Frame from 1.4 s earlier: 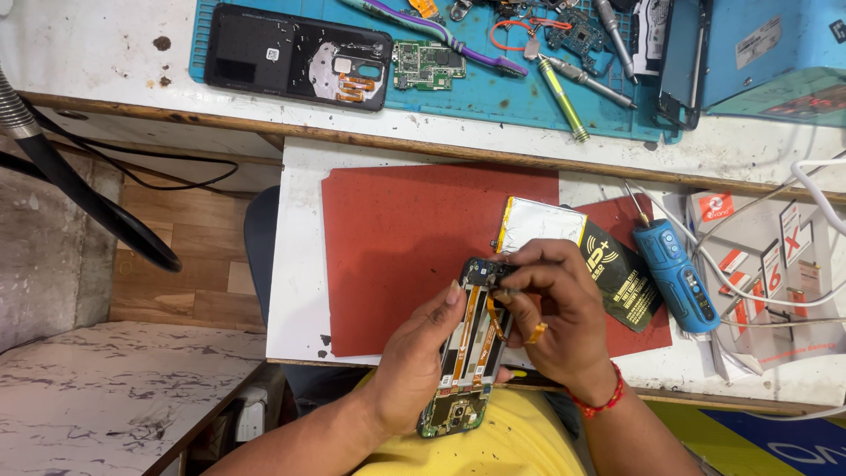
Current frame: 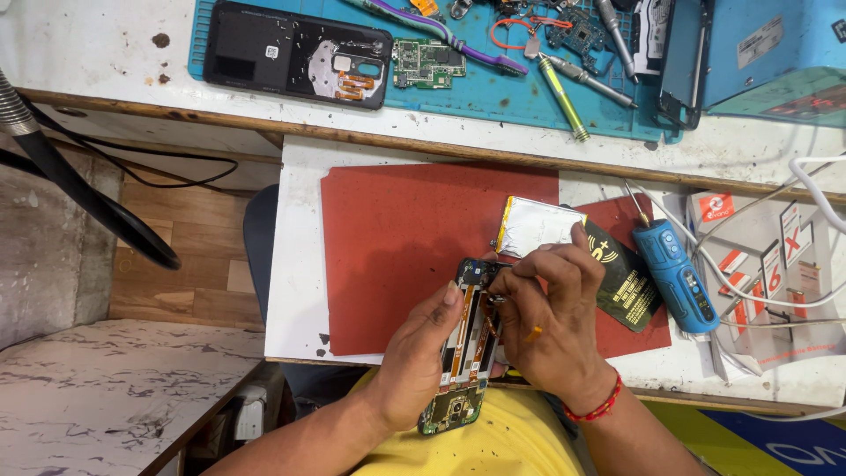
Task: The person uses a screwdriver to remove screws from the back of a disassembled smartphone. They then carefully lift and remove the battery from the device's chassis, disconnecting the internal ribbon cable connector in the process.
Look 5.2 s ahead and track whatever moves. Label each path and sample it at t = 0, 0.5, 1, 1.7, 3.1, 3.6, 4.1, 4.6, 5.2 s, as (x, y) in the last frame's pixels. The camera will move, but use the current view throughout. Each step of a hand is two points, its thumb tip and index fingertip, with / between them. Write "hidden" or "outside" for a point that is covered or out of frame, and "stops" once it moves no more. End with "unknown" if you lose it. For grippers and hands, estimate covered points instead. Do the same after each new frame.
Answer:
opened smartphone chassis: (464, 348) (464, 349) (469, 353) (479, 360) (467, 332) (462, 316) (463, 320) (453, 305) (440, 278)
orange ribbon cable: (489, 317) (476, 311) (494, 317) hidden (470, 303) (470, 297) (471, 306) stops
left hand: (449, 287)/(496, 287) (424, 273)/(498, 261) (429, 280)/(504, 281) (466, 293)/(505, 275) (439, 269)/(492, 275) (452, 293)/(481, 264) (454, 278)/(489, 280) (442, 259)/(472, 268) (421, 252)/(422, 226)
right hand: (500, 295)/(497, 287) (512, 310)/(522, 285) (516, 304)/(522, 268) (504, 292)/(505, 284) (516, 292)/(513, 273) (493, 282)/(500, 248) (483, 289)/(483, 271) (492, 290)/(488, 274) (481, 294)/(487, 260)

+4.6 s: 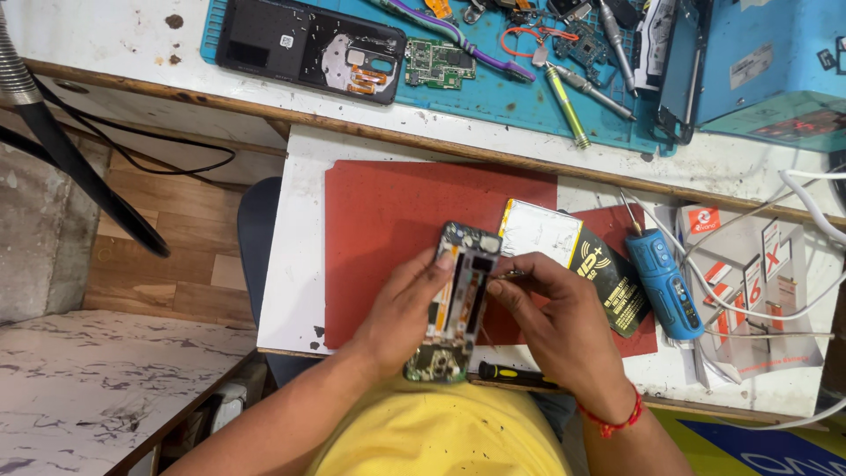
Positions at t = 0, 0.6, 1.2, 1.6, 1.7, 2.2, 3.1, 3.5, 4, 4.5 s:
opened smartphone chassis: (453, 303) (443, 275) stops
orange ribbon cable: (475, 305) (478, 306) (462, 312) (457, 290) (454, 289) (440, 294) (435, 254) (434, 257) (436, 259) (439, 266)
thin black adhesive strip: hidden hidden hidden hidden hidden (523, 240) (535, 232) stops
left hand: (448, 255)/(475, 266) (429, 246)/(431, 222) (465, 282)/(460, 282) (454, 268)/(448, 271) (447, 261)/(443, 268) (428, 259)/(424, 263) (434, 219)/(423, 221) (435, 223)/(425, 224) (438, 223)/(428, 223) (440, 232)/(431, 226)
right hand: (495, 288)/(491, 273) (484, 292)/(492, 259) (476, 298)/(481, 273) (472, 309)/(474, 293) (468, 312)/(473, 297) (545, 242)/(547, 240) (547, 237)/(559, 231) (548, 226)/(563, 223) (552, 230)/(567, 206) (551, 250)/(573, 209)

